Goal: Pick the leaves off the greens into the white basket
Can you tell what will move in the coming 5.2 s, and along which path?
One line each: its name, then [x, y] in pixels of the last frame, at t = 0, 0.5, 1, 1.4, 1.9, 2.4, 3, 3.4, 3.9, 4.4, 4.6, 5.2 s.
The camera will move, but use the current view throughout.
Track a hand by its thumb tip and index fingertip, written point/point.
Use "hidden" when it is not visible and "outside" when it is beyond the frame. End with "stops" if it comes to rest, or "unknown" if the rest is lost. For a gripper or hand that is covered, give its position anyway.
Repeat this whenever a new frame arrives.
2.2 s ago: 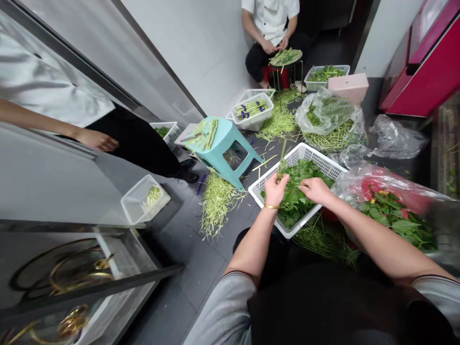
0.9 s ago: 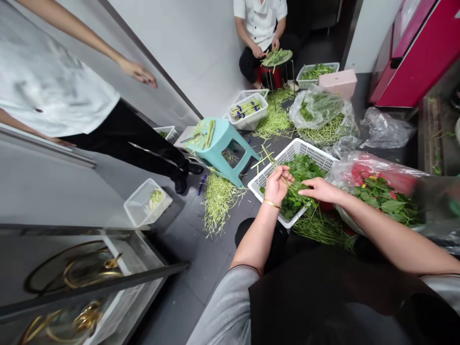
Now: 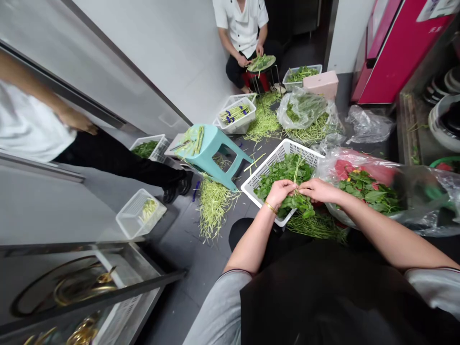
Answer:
clear plastic bag of leafy greens: [370, 188] [370, 188] [370, 188] [370, 188] [370, 188] [370, 188] [370, 188] [370, 188] [364, 193] [377, 192] [387, 180] [381, 160]
left hand: [301, 185]/[296, 188] [300, 186]/[295, 187] [295, 176]/[291, 182] [285, 176]/[286, 181] [289, 177]/[293, 183] [254, 172]/[255, 175] [295, 186]/[299, 199] [326, 217]/[324, 221] [320, 179]/[312, 179] [333, 203]/[333, 206] [330, 186]/[330, 188] [343, 211]/[334, 210]
right hand: [298, 190]/[300, 197] [297, 192]/[301, 196] [302, 184]/[305, 192] [312, 173]/[316, 182] [291, 199]/[300, 201] unknown

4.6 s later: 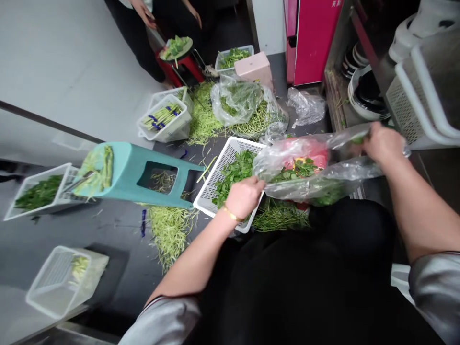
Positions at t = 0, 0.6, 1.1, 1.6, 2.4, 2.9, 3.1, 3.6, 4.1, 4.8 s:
clear plastic bag of leafy greens: [316, 168] [302, 151] [302, 173] [303, 169] [292, 162] [294, 165] [294, 165] [294, 165] [294, 165] [304, 172]
sprig of green leaves: hidden hidden hidden hidden [277, 156] [263, 154] [263, 156] [271, 163] [274, 167] hidden
left hand: [262, 192]/[261, 195] [279, 216]/[272, 216] [266, 160]/[264, 149] [268, 169]/[265, 157] [255, 154]/[252, 146] [267, 172]/[271, 176] [262, 175]/[265, 181] [265, 174]/[267, 185] [256, 178]/[258, 184] [269, 172]/[258, 153]
right hand: [363, 140]/[368, 131] [343, 88]/[345, 59] [348, 175]/[342, 178] [299, 170]/[291, 164] [276, 152]/[287, 154] [264, 151]/[272, 154] [266, 154]/[271, 156] [276, 155]/[283, 158] [284, 156]/[286, 157] [324, 192]/[324, 192]

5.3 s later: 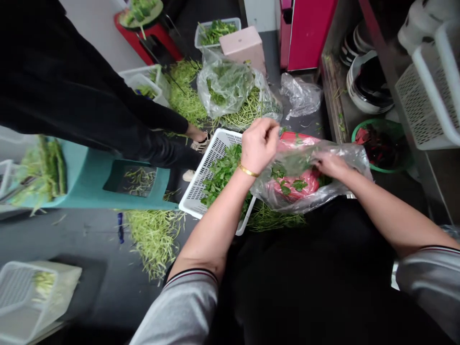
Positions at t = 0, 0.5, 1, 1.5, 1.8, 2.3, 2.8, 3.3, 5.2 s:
clear plastic bag of leafy greens: [309, 174] [312, 154] [309, 163] stops
handful of green leaves: hidden hidden [312, 152] [299, 151] [293, 153] [221, 176] hidden hidden hidden
left hand: [281, 142]/[284, 145] [295, 115]/[291, 93] [285, 156]/[286, 154] [302, 160]/[298, 155] [304, 157]/[299, 154] [230, 171]/[228, 170] [285, 147]/[282, 142] [291, 150]/[291, 150] [283, 157]/[279, 157]

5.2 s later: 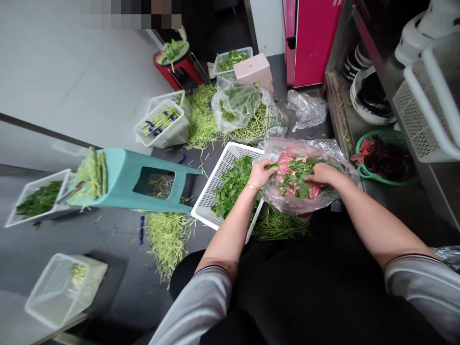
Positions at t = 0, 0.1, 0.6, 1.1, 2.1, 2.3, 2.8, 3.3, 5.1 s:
clear plastic bag of leafy greens: [305, 176] [305, 176] [305, 176] [305, 176] [306, 173] [314, 170] [301, 191] [293, 156] [311, 195]
small clump of green leaves: [272, 167] [266, 167] [276, 172] [223, 179] hidden hidden hidden hidden hidden
left hand: [282, 168]/[278, 167] [275, 170]/[270, 169] [285, 174]/[281, 165] [231, 177]/[226, 178] [263, 177]/[253, 170] [271, 164]/[272, 154] [252, 192]/[253, 180] [223, 186]/[223, 172] [242, 177]/[251, 172]
right hand: [304, 179]/[309, 179] [308, 188]/[310, 186] [301, 166]/[302, 168] [305, 167]/[303, 159] [321, 151]/[318, 146] [351, 149]/[387, 121] unknown

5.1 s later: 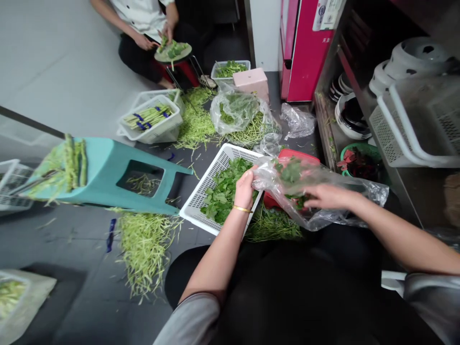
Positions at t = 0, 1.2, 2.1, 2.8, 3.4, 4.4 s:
left hand: [252, 170]/[257, 168] [301, 175]/[297, 177] [298, 177]/[293, 182] [289, 200]/[287, 203] [216, 218]/[225, 220] [296, 197]/[294, 197]
right hand: [305, 201]/[296, 190] [313, 163]/[311, 160] [313, 169]/[314, 172] [292, 193]/[296, 196] [228, 205]/[228, 200] [315, 191]/[315, 192]

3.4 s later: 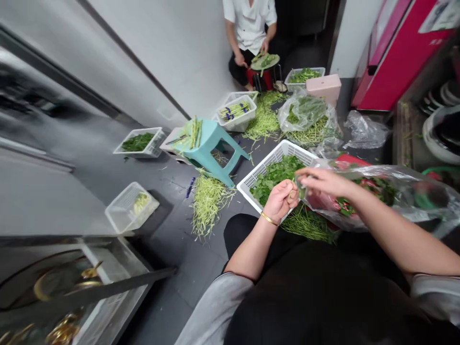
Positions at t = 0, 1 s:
left hand: [294, 183]/[295, 190] [351, 200]/[348, 200]
right hand: [299, 180]/[296, 178] [375, 201]/[374, 202]

